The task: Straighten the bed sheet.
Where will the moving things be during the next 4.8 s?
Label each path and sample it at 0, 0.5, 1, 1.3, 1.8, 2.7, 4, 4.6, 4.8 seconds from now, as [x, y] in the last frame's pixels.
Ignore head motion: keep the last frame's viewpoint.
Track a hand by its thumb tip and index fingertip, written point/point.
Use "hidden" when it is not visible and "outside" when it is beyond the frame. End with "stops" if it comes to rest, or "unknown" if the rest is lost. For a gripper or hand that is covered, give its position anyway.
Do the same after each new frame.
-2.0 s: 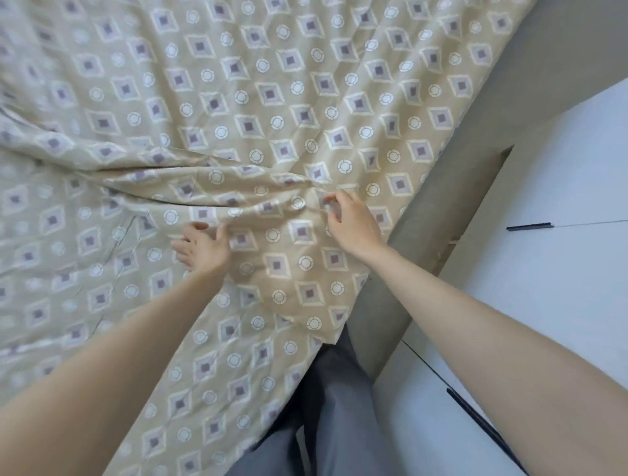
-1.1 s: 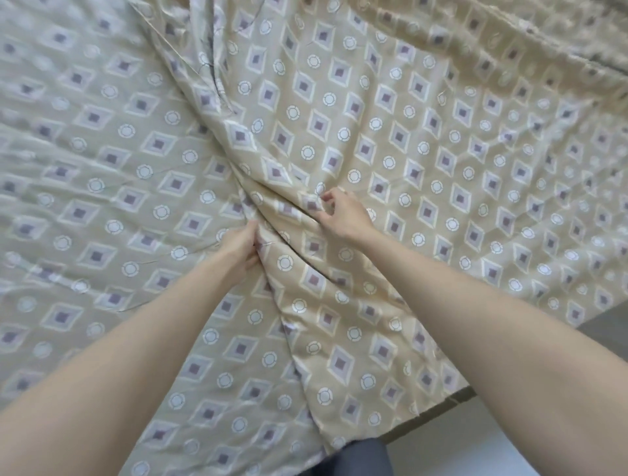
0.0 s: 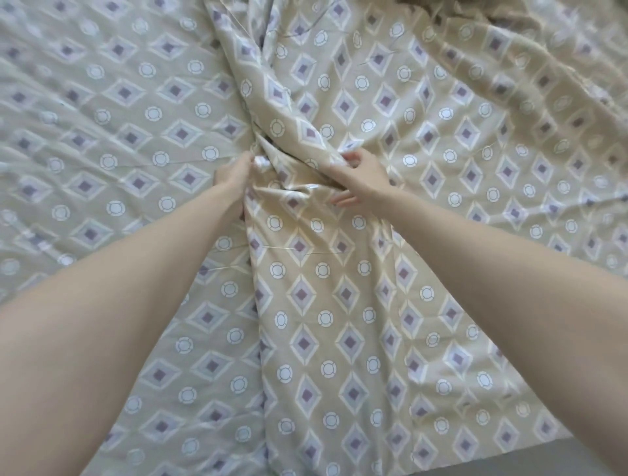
beige diamond-patterned top sheet: [422, 157] [435, 131] [418, 158] [418, 186] [435, 217] [435, 312] [417, 331] [427, 303] [417, 294]
left hand: [261, 158]/[259, 169] [238, 140]/[251, 153] [242, 148]/[238, 156] [266, 217]/[254, 233] [263, 264]/[257, 272] [276, 372]/[266, 377] outside [308, 339]/[292, 344] [283, 318]/[276, 339]
right hand: [323, 165]/[336, 160] [389, 121]/[386, 107] [363, 149]/[378, 119] [374, 222]/[388, 221] [393, 256]/[389, 264] [425, 409]/[419, 410] [444, 420]/[437, 422] [417, 353]/[418, 343] [417, 338]/[415, 334]

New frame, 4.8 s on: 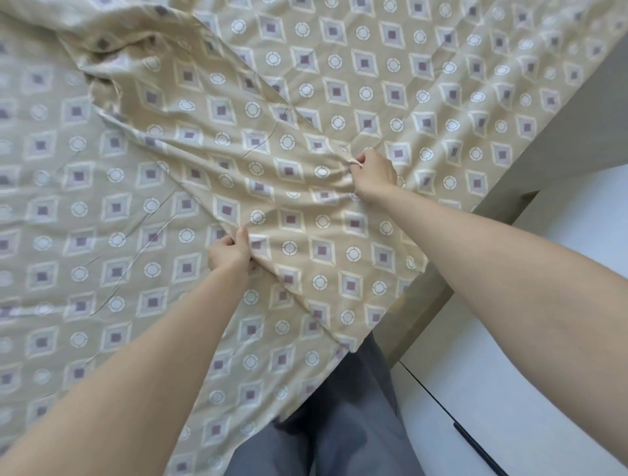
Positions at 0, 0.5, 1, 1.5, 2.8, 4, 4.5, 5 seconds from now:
beige diamond-patterned top sheet: [324, 123] [341, 82] [311, 34] [301, 31] [308, 62] outside stops
left hand: [243, 226]/[248, 242] [208, 183]/[204, 199] [139, 138]/[138, 147] [126, 134]/[114, 138] [224, 150]/[196, 137] [257, 141]/[238, 123] outside unknown
right hand: [356, 162]/[356, 163] [296, 118]/[303, 117] [242, 40]/[240, 45] [228, 53]/[226, 43] [241, 135]/[219, 112] [352, 105]/[338, 94] outside unknown

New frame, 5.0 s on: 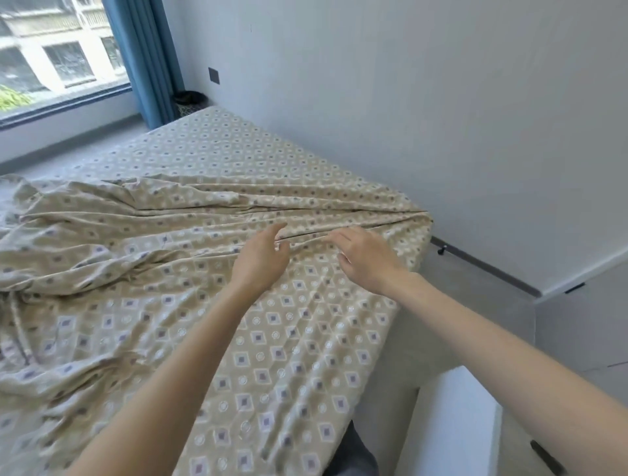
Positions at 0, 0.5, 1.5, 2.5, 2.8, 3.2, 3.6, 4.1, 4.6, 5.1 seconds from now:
left hand: [286, 235]/[284, 213] [366, 108]/[362, 101] [491, 69]/[488, 65] [446, 36]/[440, 33] [438, 47]/[427, 45] [418, 46]/[406, 45] [353, 50]/[341, 51] [295, 63]/[286, 71] [279, 88]/[273, 97] [271, 117]/[265, 125]
right hand: [340, 251]/[327, 239] [407, 128]/[394, 119] [536, 81]/[524, 76] [478, 46]/[469, 41] [462, 47]/[450, 44] [436, 41]/[424, 39] [370, 37]/[360, 36] [301, 50]/[292, 54] [254, 70]/[252, 79] [249, 107]/[249, 117]

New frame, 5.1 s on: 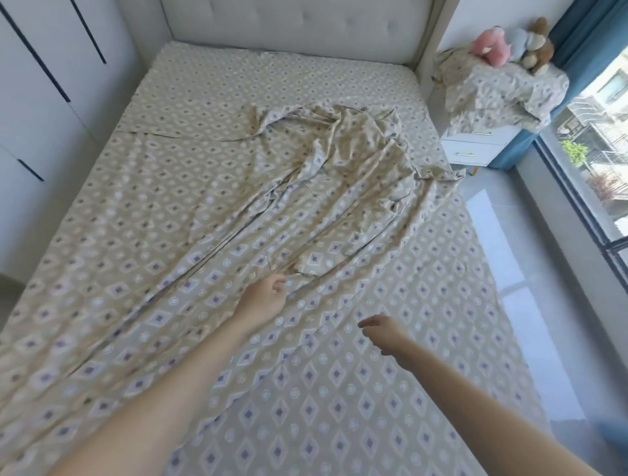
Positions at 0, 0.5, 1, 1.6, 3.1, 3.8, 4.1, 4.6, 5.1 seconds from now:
beige diamond-patterned top sheet: [226, 231] [226, 231] [259, 236] [280, 233] [281, 278] [366, 297] [413, 317] [416, 321] [435, 321]
left hand: [282, 282]/[288, 275] [289, 297]/[290, 292] [286, 294]/[285, 286] [337, 300]/[339, 285] [372, 401]/[382, 397] [498, 434]/[480, 428] [555, 422]/[546, 431] outside outside
right hand: [370, 330]/[359, 324] [341, 311]/[343, 306] [344, 290]/[344, 291] [397, 316]/[395, 314] [432, 323]/[425, 301] [569, 338]/[599, 349] [617, 416]/outside outside/[620, 407] outside/[621, 340]

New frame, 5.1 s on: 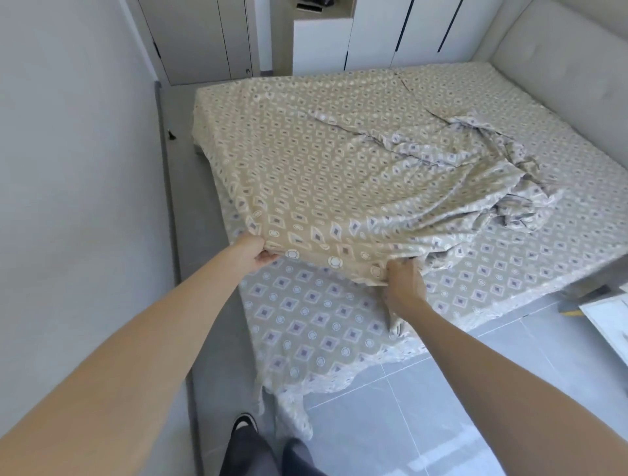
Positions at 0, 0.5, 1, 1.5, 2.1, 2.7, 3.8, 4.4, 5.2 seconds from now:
beige diamond-patterned top sheet: [343, 172] [352, 188] [347, 205] [341, 210] [342, 224] [331, 272] [336, 226] [342, 240] [329, 248]
left hand: [267, 243]/[269, 240] [263, 269]/[272, 269] [236, 333]/[247, 322] [247, 336]/[249, 336] [242, 377]/[239, 372] [247, 394]/[245, 393] [236, 355]/[237, 370] [217, 407]/[216, 394] [221, 406]/[207, 409]
right hand: [401, 285]/[391, 274] [359, 326]/[359, 336] [304, 378]/[311, 387] [357, 394]/[351, 375] [302, 418]/[302, 386] [297, 422]/[301, 417] [347, 391]/[344, 384] [264, 468]/[283, 453] [269, 453]/[269, 443]

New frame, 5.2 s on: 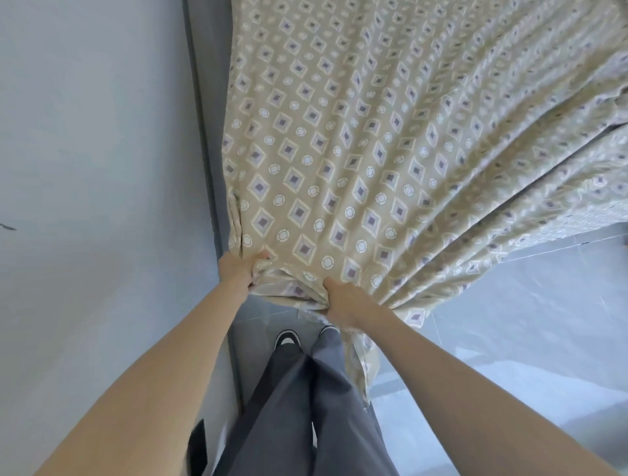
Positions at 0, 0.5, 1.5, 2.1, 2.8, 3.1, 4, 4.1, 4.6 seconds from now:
beige diamond-patterned top sheet: [402, 108] [355, 172] [376, 56] stops
left hand: [273, 254]/[254, 260] [273, 266]/[264, 267] [318, 235]/[320, 223] outside outside outside outside outside outside
right hand: [328, 307]/[329, 296] [320, 310]/[315, 301] [380, 279]/[372, 271] outside outside outside outside outside outside

